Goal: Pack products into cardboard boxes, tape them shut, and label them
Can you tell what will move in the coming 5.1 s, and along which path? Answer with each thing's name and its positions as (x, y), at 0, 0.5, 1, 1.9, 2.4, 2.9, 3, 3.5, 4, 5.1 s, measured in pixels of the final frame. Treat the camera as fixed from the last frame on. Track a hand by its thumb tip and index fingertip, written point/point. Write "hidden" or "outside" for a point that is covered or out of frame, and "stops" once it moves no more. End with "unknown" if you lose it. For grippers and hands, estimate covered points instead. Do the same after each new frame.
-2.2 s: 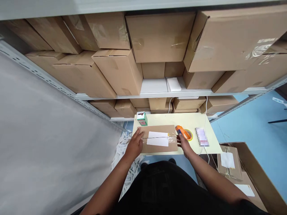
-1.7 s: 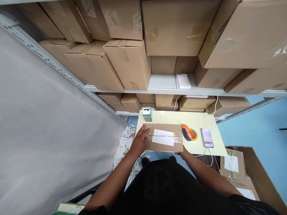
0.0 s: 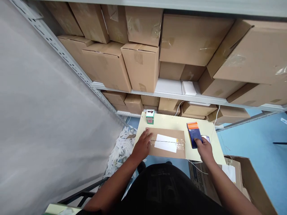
brown cardboard box with white label: (166, 143) (166, 143) (166, 137) (158, 139) stops
blue and orange tape dispenser: (194, 134) (190, 137) (179, 133) (161, 133) (161, 133) (158, 133) (158, 135) (158, 137) (159, 137) (162, 135)
left hand: (148, 141)/(153, 134) (149, 142)/(153, 134) (151, 134)/(154, 129) (149, 130)/(149, 133) (140, 134)/(141, 136) (138, 133)/(140, 136) stops
right hand: (195, 138)/(194, 141) (191, 140)/(190, 142) (183, 129)/(185, 136) (161, 129)/(165, 135) (160, 129)/(168, 134) (160, 135)/(163, 132) (161, 142)/(161, 129) (165, 144)/(160, 128) (167, 145)/(161, 128) (170, 141)/(163, 128)

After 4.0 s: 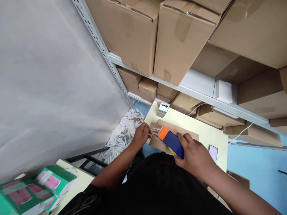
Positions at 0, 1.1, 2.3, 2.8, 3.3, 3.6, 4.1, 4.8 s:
brown cardboard box with white label: (174, 140) (174, 140) (179, 144) (180, 144) (184, 146) (188, 147) (192, 146) (195, 148)
blue and orange tape dispenser: (171, 142) (175, 141) (178, 138) (179, 138) (185, 140) (196, 145) (226, 161) (217, 161)
left hand: (149, 127)/(150, 130) (147, 127)/(147, 129) (163, 151)/(163, 129) (164, 150)/(170, 129) (167, 151)/(174, 132) (169, 151)/(177, 133) (169, 151)/(178, 134) (171, 152)/(180, 135)
right hand: (178, 154)/(176, 133) (182, 150)/(178, 133) (188, 147)/(179, 130) (188, 146)/(180, 131) (194, 149)/(186, 133) (205, 155)/(198, 138) (235, 172)/(229, 154) (222, 167)/(215, 154)

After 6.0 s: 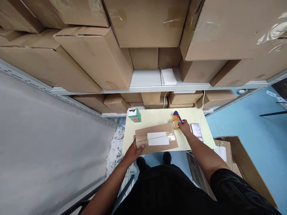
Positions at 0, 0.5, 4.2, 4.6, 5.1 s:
brown cardboard box with white label: (157, 139) (156, 139) (165, 142) (163, 163) outside
left hand: (144, 145)/(141, 136) (143, 146)/(140, 136) (152, 156)/(149, 152) (144, 190)/(142, 182) outside

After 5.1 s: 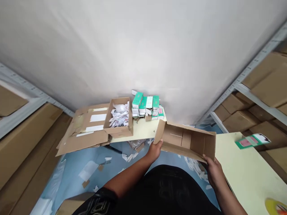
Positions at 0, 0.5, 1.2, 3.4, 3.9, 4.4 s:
brown cardboard box with white label: (185, 142) (164, 127) (157, 126) (234, 157) (263, 155) hidden
small wad of paper scraps: hidden hidden hidden (215, 148) (242, 146) hidden
left hand: (164, 139)/(164, 140) (142, 139)/(142, 130) (122, 124)/(123, 122) (210, 138)/(208, 140) (239, 136)/(239, 138) (261, 125)/(255, 124)

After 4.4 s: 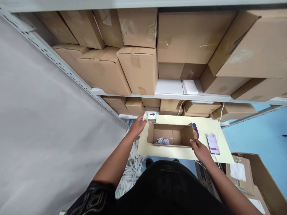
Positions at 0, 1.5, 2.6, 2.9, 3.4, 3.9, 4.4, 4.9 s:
brown cardboard box with white label: hidden (173, 134) (172, 135) (171, 136) (174, 142) (162, 190) outside outside
green product carton: (152, 117) (171, 136) (168, 130) (167, 132) (165, 135) (153, 160) (135, 199) (133, 206)
small wad of paper scraps: hidden hidden (163, 139) (164, 141) (169, 152) hidden hidden hidden
left hand: (147, 120)/(145, 118) (163, 133)/(161, 130) (157, 136)/(155, 123) (155, 138)/(149, 126) (141, 162)/(139, 157) outside unknown

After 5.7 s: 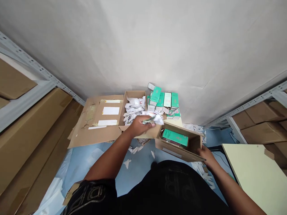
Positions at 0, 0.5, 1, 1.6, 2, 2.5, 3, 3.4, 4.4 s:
brown cardboard box with white label: (178, 143) (180, 145) (193, 152) (246, 171) (286, 186) outside outside outside outside
green product carton: (175, 138) (182, 141) (193, 147) (255, 170) outside outside outside outside outside
bunch of crumpled white paper: (153, 119) (180, 142) (189, 147) (236, 159) (274, 172) (286, 171) (279, 161) (279, 162) hidden
left hand: (155, 125)/(154, 125) (177, 149)/(171, 148) (190, 147)/(190, 145) unknown
right hand: (197, 149)/(195, 150) (199, 154)/(197, 152) (216, 167)/(212, 164) (281, 203)/(272, 199) outside outside outside outside outside

